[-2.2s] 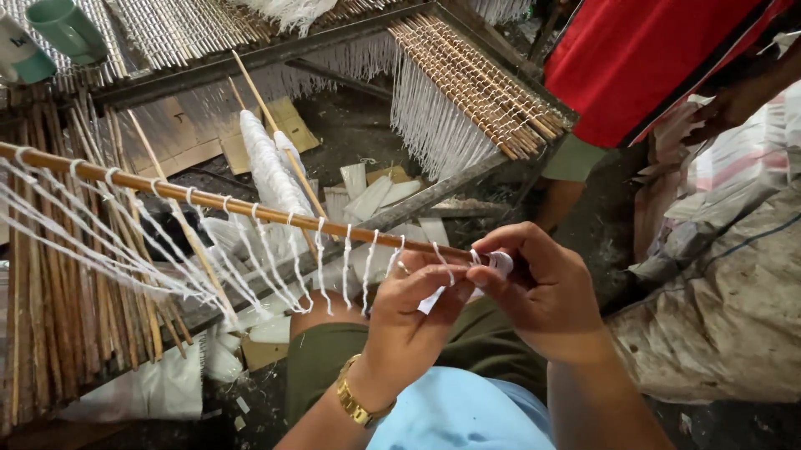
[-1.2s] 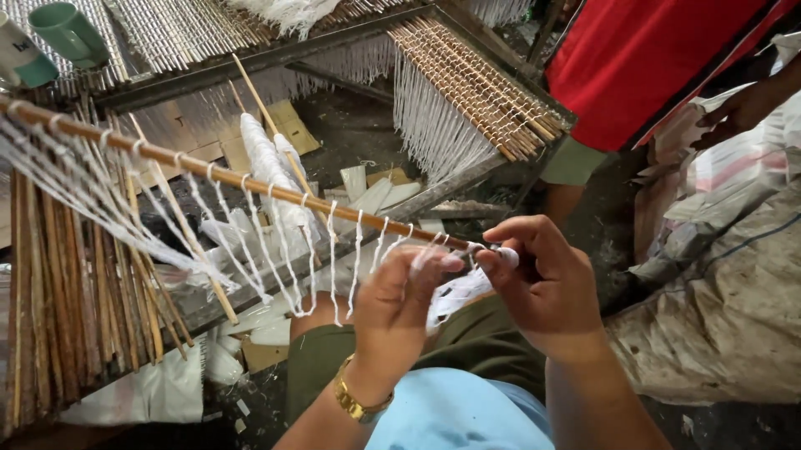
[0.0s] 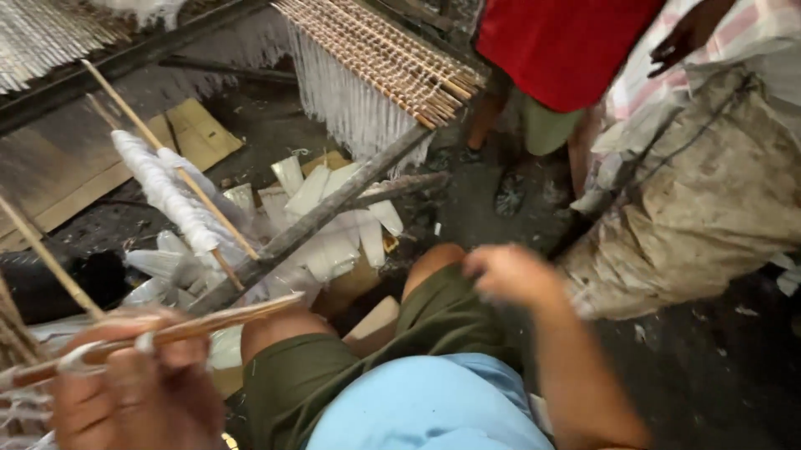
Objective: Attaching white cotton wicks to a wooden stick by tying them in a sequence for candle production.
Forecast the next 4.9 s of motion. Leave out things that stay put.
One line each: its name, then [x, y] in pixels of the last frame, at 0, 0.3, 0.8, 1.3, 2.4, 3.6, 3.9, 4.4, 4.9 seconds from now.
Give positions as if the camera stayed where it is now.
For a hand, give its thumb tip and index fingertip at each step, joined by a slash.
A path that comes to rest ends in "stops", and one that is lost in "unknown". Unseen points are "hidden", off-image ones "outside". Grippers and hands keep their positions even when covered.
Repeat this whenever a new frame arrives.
brown wooden stick with hanging wicks: [125, 344] [75, 339] outside outside outside [313, 59] [334, 62] [338, 62] hidden
left hand: [129, 354]/[146, 332] [217, 305]/[244, 293] [304, 282]/[323, 257] [299, 275]/[311, 267] [302, 261]/[324, 293] [344, 302]/[351, 304] stops
right hand: [490, 289]/[469, 278] [413, 303]/[406, 299] [323, 276]/[307, 249] [353, 246]/[326, 235] [416, 155]/[412, 141] [401, 122]/[392, 111] [410, 124]/[402, 112] [411, 133]/[410, 123] [195, 282]/[181, 267]

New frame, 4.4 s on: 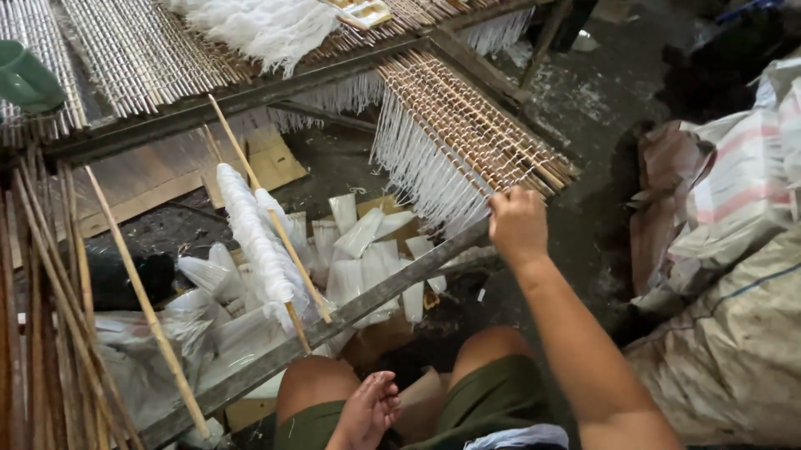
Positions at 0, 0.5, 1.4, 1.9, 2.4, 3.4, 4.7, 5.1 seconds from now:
pale wooden stick: hidden hidden hidden hidden [705, 312] [487, 369] [518, 409] [484, 401]
bundle of white cotton wicks: [516, 436] [516, 436] [516, 436] [519, 441] [515, 439] [340, 391] [380, 375] [477, 413]
left hand: [380, 375]/[390, 376] [389, 378]/[394, 381] [433, 418]/[434, 407] outside/[454, 449] [471, 440]/[467, 439] [317, 373]/[324, 352] [298, 380]/[334, 354] [275, 378]/[287, 370]
right hand: [494, 214]/[496, 205] [265, 345]/[255, 326] [525, 367]/[525, 308] unknown

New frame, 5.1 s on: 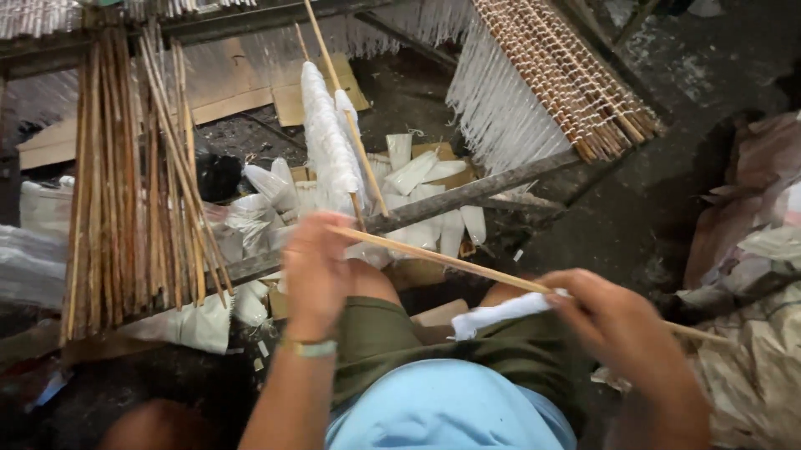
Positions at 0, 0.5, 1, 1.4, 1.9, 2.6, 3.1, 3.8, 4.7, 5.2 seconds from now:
pale wooden stick: [519, 283] [451, 236] [426, 213] [427, 219] [438, 224] [422, 233] [429, 231] [427, 226] [427, 227] [516, 234]
bundle of white cotton wicks: [503, 312] [509, 283] [518, 276] [513, 292] [509, 281] [489, 292] [510, 285] [491, 288] [493, 300] [488, 280]
left hand: [342, 226]/[352, 223] [495, 273]/[504, 256] [482, 271]/[492, 271] [445, 241]/[462, 255] [443, 248]/[462, 254] [510, 289]/[507, 282] [476, 278]/[483, 264] [459, 262]/[474, 265] [432, 241]/[452, 257] [329, 198]/[348, 206]
right hand: [552, 300]/[538, 293] [547, 268]/[526, 255] [517, 269]/[516, 257] [526, 273]/[518, 259] [524, 271]/[539, 267] [509, 270]/[514, 267] [519, 275]/[516, 259] [518, 278]/[527, 264] [521, 269]/[523, 267] [569, 261]/[577, 258]

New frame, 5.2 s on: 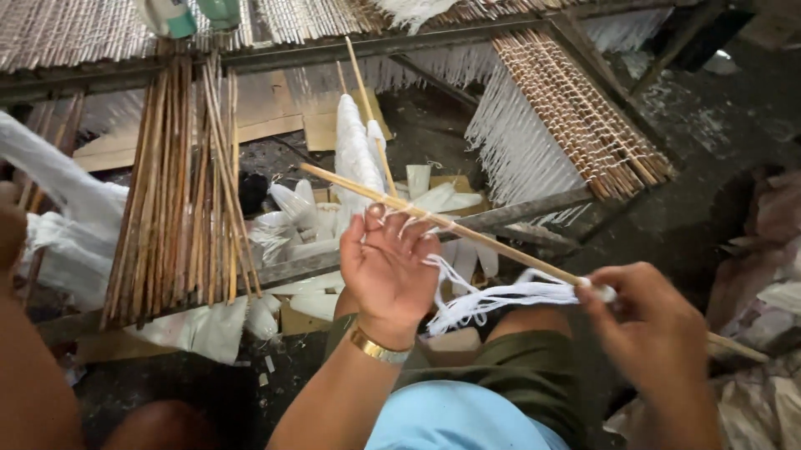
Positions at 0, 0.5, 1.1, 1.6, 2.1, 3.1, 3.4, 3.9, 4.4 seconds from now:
pale wooden stick: [532, 261] [543, 250] [588, 201] [592, 185] [560, 217] [513, 215] [506, 215] [514, 216] [498, 216]
bundle of white cotton wicks: [507, 296] [582, 312] [651, 307] [689, 322] [627, 306] [613, 303] [584, 302] [578, 302] [604, 299]
left hand: [364, 214]/[381, 222] [380, 211]/[396, 222] [397, 224]/[412, 260] [567, 290]/[583, 288] [577, 239]/[598, 260] [601, 300]/[601, 299] [578, 278]/[588, 278] [572, 280]/[576, 281] [579, 302]/[592, 299]
right hand: [582, 290]/[590, 288] [641, 289]/[649, 286] [766, 268]/[773, 278] outside/[775, 260] [697, 288]/[697, 288] [633, 283]/[633, 269] [631, 283]/[629, 267] [627, 282]/[624, 278] [636, 272]/[625, 274]

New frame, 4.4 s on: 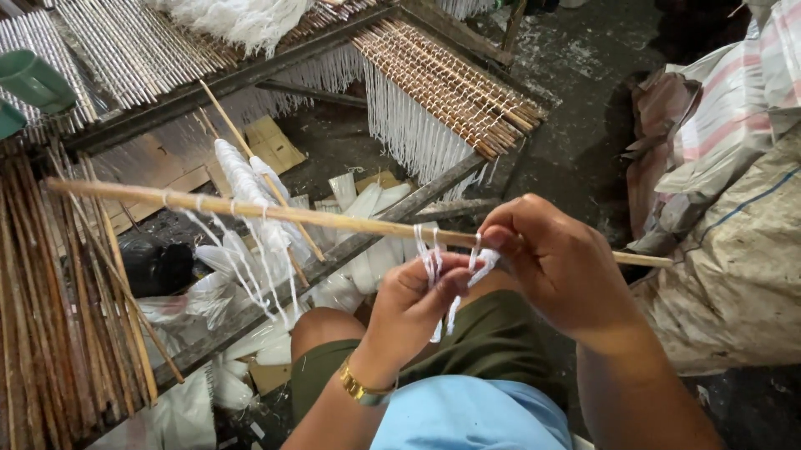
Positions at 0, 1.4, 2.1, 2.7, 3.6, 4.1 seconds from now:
pale wooden stick: [359, 224] [370, 227] [396, 181] [388, 162] [286, 215] [264, 227]
bundle of white cotton wicks: [482, 264] [456, 286] [462, 250] [508, 238] [491, 256] [460, 288]
left hand: [464, 274]/[478, 265] [381, 252]/[395, 267] [328, 229]/[346, 247] [451, 267]/[471, 263] [480, 266]/[476, 268] [450, 266]/[460, 262]
right hand: [491, 232]/[490, 235] [482, 252]/[477, 241] [514, 202]/[508, 189] [542, 190]/[536, 168] [500, 248]/[504, 235] [484, 254]/[487, 239]

